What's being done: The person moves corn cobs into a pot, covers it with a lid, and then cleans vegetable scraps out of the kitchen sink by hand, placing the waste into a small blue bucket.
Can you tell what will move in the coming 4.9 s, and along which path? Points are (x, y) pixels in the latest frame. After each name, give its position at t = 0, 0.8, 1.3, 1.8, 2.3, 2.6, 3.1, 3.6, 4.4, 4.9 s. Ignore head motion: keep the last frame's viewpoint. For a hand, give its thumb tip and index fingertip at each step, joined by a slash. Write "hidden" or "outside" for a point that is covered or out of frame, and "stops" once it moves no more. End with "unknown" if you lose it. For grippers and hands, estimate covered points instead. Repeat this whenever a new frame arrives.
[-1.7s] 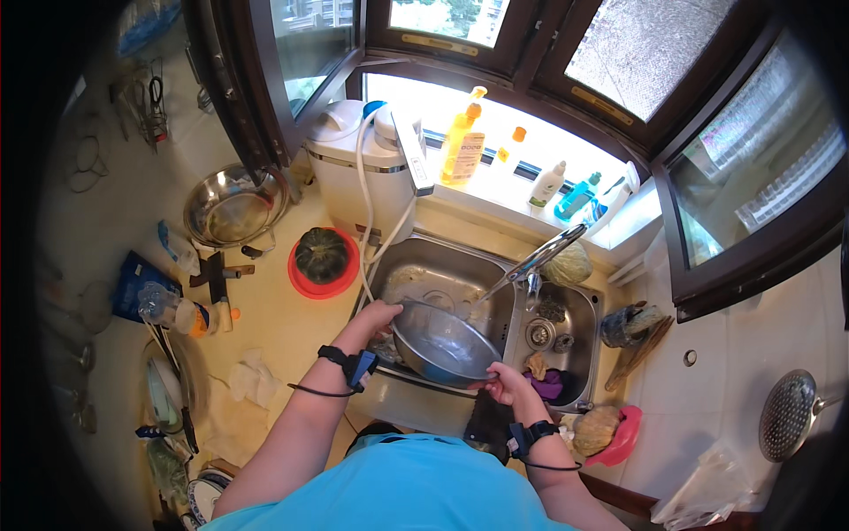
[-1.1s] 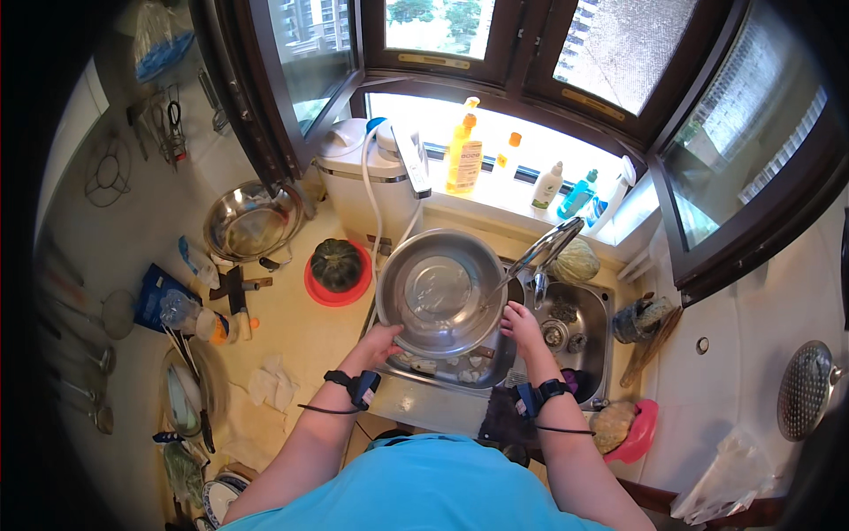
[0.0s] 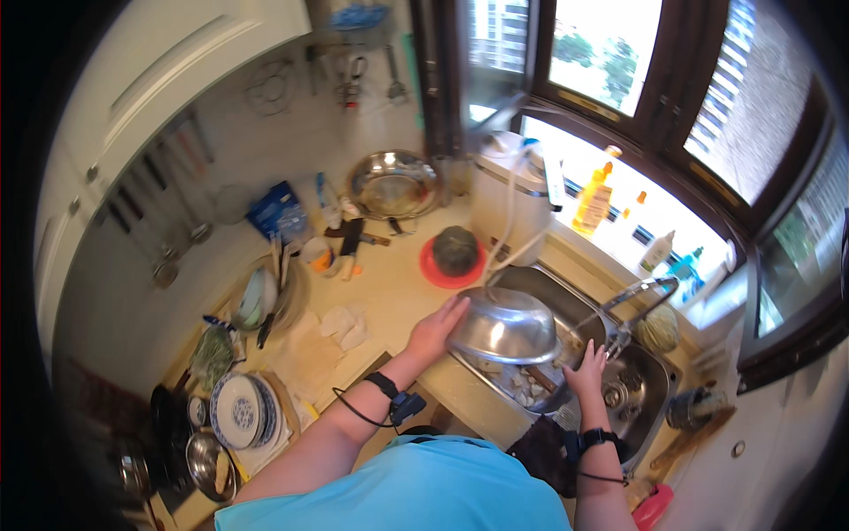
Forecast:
stainless steel basin: (503, 327) (509, 337) (506, 321) (511, 292) (398, 315) (378, 318) (362, 318) stops
wooden-handled cleaver: (533, 374) (533, 374) (533, 374) (533, 374) (533, 374) (533, 374) (533, 374) (522, 353) (550, 329) (563, 321)
crumpled thin plastic wrap: (329, 339) (329, 339) (329, 339) (337, 342) (302, 351) (296, 355) stops
left hand: (455, 324)/(466, 299) (457, 334)/(468, 310) (434, 339)/(432, 304) (369, 344)/(358, 326) (320, 353)/(305, 347) (307, 346)/(299, 338) (333, 339)/(327, 327) (424, 349)/(424, 331) (545, 363)/(545, 367) (551, 361)/(544, 362)
right hand: (564, 367)/(592, 341) (560, 354)/(567, 336) (549, 333)/(552, 331) (540, 328)/(540, 335) (430, 334)/(432, 343) (410, 338)/(409, 349) (490, 336)/(487, 348) (524, 387)/(530, 385) (580, 369)/(571, 377) (603, 358)/(604, 357)

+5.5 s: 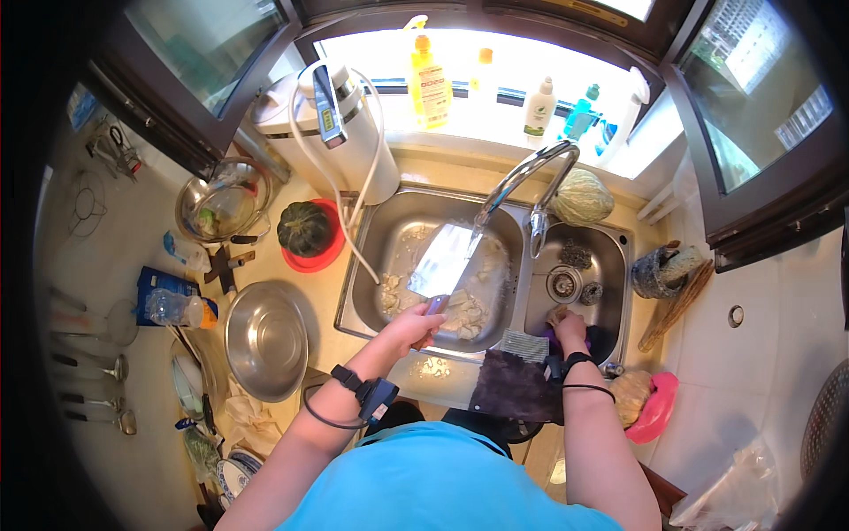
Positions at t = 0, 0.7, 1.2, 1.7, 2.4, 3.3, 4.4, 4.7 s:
wooden-handled cleaver: (443, 265) (442, 248) (453, 252) (429, 281) (367, 325) (256, 364) (268, 355) (265, 352)
left hand: (444, 317)/(436, 320) (444, 311)/(445, 297) (464, 315)/(462, 311) (441, 327)/(438, 329) (364, 314)/(374, 340) (269, 395)/(271, 399) (277, 402)/(264, 399) (272, 360)/(262, 354)
right hand: (556, 317)/(559, 314) (524, 345)/(535, 328) (446, 292)/(444, 272) (492, 257)/(518, 234) (434, 303)/(444, 316) (514, 308)/(520, 313) (520, 325)/(521, 332) (458, 321)/(467, 310)

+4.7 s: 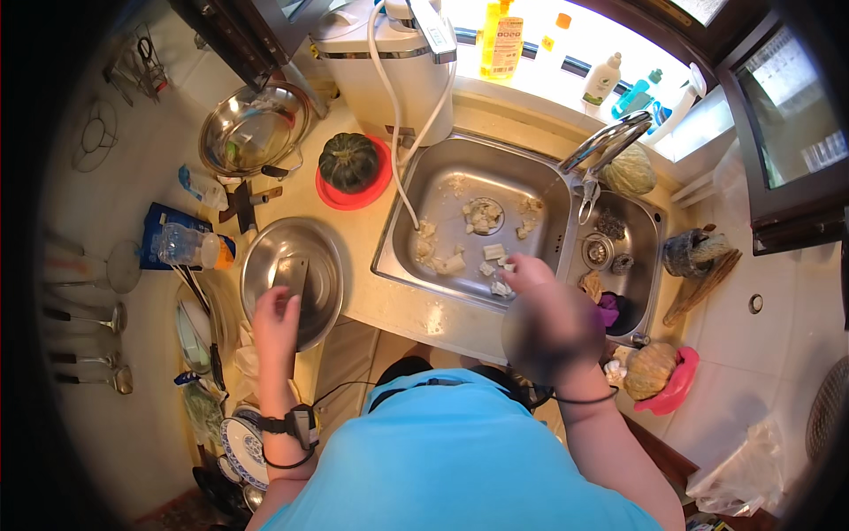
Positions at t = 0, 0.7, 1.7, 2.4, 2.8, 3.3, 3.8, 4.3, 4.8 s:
handful of corn cob chunks: (495, 267) (495, 267) (482, 240) (487, 289) (487, 284) (513, 268) (609, 387) (558, 396) hidden
left hand: (299, 302)/(287, 295) (409, 289)/(388, 262) unknown
right hand: (505, 274)/(512, 264) (460, 272)/(452, 266) (488, 250)/(480, 227) (491, 303)/(478, 283) (489, 301)/(490, 298) (513, 277)/(506, 259) (609, 398)/(621, 379) (560, 399)/(565, 391) (514, 380)/(517, 383)

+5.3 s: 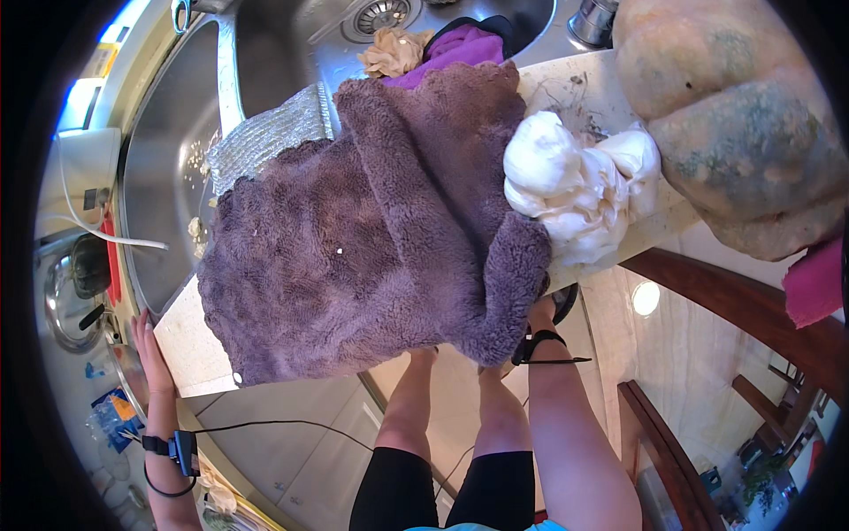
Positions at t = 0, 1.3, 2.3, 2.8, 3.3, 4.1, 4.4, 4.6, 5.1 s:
clump of pale corn scraps: (198, 234) (198, 234) (198, 234) (198, 234) (198, 234) (241, 262) (272, 227) (274, 230) (264, 246)
left hand: (149, 324)/(149, 305) (152, 319)/(149, 303) (178, 313)/(164, 299) (179, 321)/(168, 305) stops
right hand: (530, 300)/(544, 289) (550, 359)/(555, 357) (186, 156)/(214, 129) (272, 138)/(276, 117) (304, 166)/(316, 142) (264, 256)/(251, 248) (245, 184)/(246, 172) (256, 217)/(262, 203) (264, 251)/(255, 257)

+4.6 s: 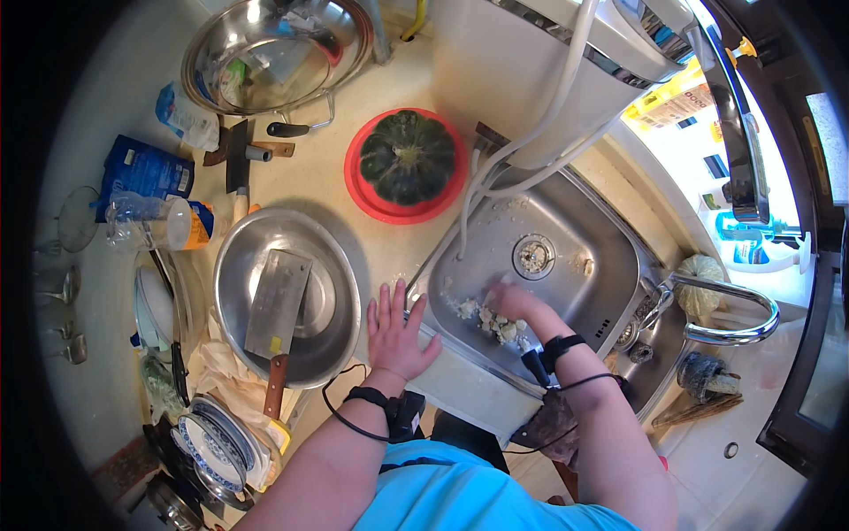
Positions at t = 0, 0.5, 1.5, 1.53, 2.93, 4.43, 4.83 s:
clump of pale corn scraps: (496, 321) (487, 325) (516, 346) (516, 346) (561, 346) hidden (498, 414)
right hand: (494, 296)/(494, 281) (484, 326)/(468, 311) (506, 346)/(508, 324) (506, 345)/(507, 323) (565, 357)/(563, 325) (502, 415)/(495, 408) (516, 436)/(510, 437)

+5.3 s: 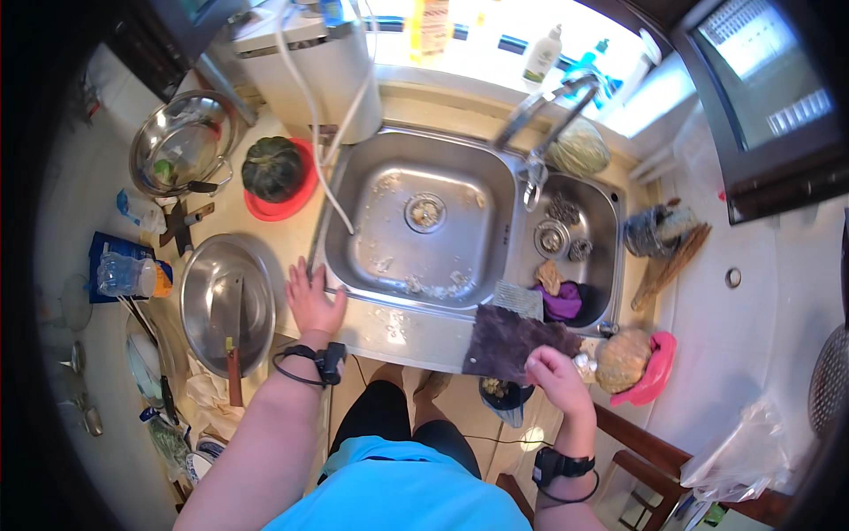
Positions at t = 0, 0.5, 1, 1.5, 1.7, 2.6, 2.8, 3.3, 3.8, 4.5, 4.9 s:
small pale corn crumbs: (438, 285) (438, 285) (438, 285) (438, 285) (416, 288) (426, 293) (411, 290) (410, 293) (429, 298) (425, 301) (425, 304)
right hand: (527, 363)/(527, 368) (463, 227)/(471, 221) (445, 199)/(457, 196) (373, 242)/(367, 219) (395, 285)/(375, 269) (402, 208)/(430, 195) (383, 261)/(388, 235) (396, 277)/(392, 261) (401, 274)/(386, 248) (365, 220)/(373, 201) (382, 296)/(370, 289)

